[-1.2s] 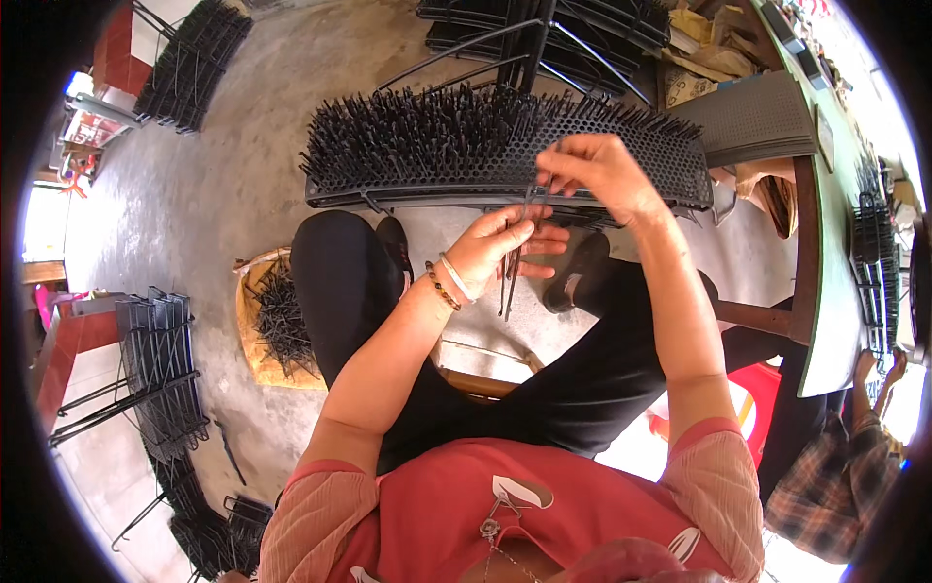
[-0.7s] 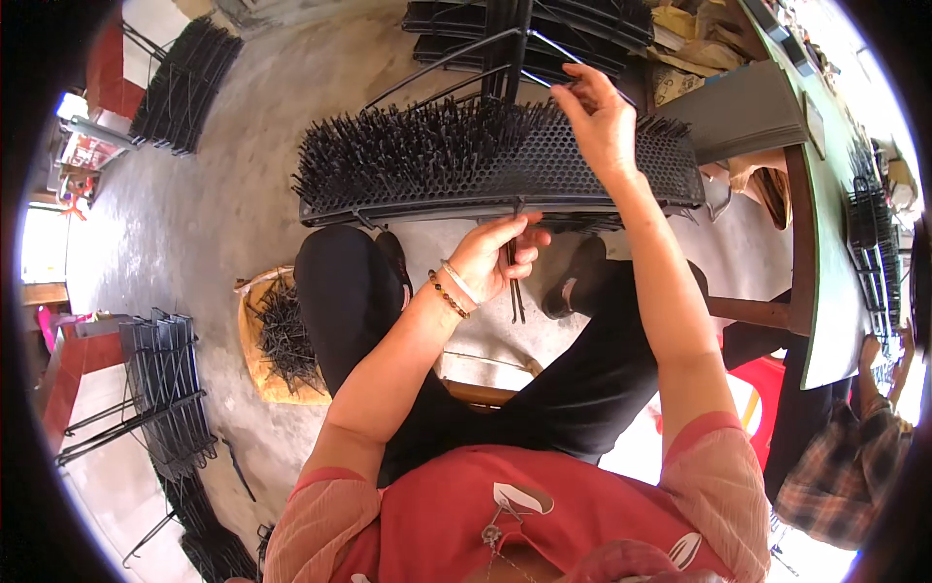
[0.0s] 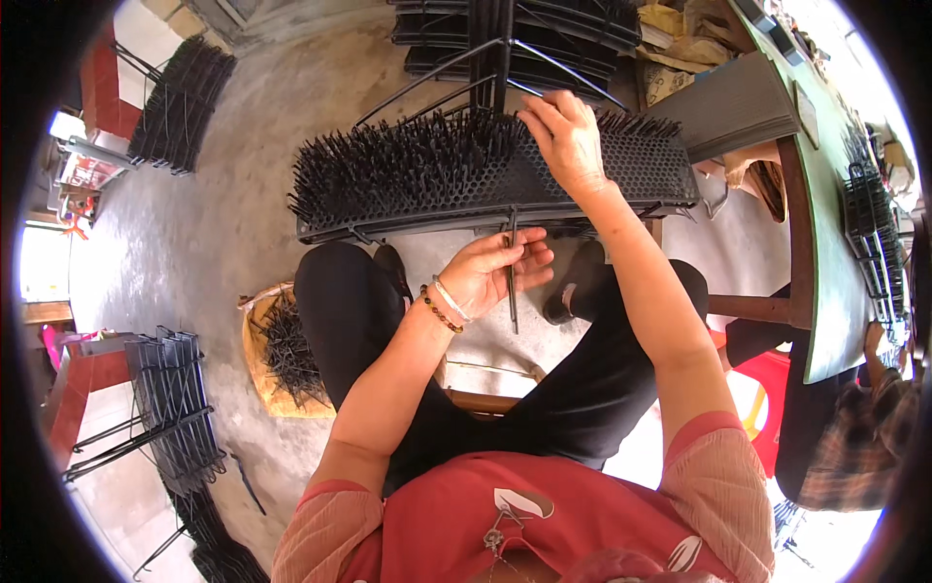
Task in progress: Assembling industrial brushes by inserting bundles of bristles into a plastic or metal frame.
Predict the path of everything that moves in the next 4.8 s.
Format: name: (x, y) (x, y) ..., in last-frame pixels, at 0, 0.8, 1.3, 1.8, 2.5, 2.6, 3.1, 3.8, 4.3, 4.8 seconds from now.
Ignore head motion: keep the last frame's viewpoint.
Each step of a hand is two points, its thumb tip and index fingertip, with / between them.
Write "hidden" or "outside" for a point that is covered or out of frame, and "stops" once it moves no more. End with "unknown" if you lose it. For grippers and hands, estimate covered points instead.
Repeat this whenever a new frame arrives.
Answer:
black bristle bundle: (513, 274) (495, 260) (501, 261) (509, 258) (507, 256) (508, 255) (507, 251) (514, 201) (507, 131) (505, 132)
black bristle pin: hidden (497, 195) (552, 121) (525, 109) (523, 109) (523, 110) (508, 126) hidden hidden hidden
left hand: (518, 246)/(542, 236) (512, 227)/(537, 232) (513, 238)/(533, 234) (514, 245)/(536, 232) (515, 230)/(534, 222) (515, 230)/(534, 223) (512, 241)/(534, 230) (516, 230)/(530, 218) (526, 248)/(536, 229) (526, 247)/(535, 228)
right hand: (525, 117)/(529, 100) (506, 194)/(507, 200) (541, 137)/(541, 120) (526, 116)/(531, 93) (523, 116)/(526, 90) (522, 117)/(524, 89) (518, 128)/(512, 106) (519, 172)/(518, 174) (509, 128)/(512, 120) (504, 132)/(508, 121)

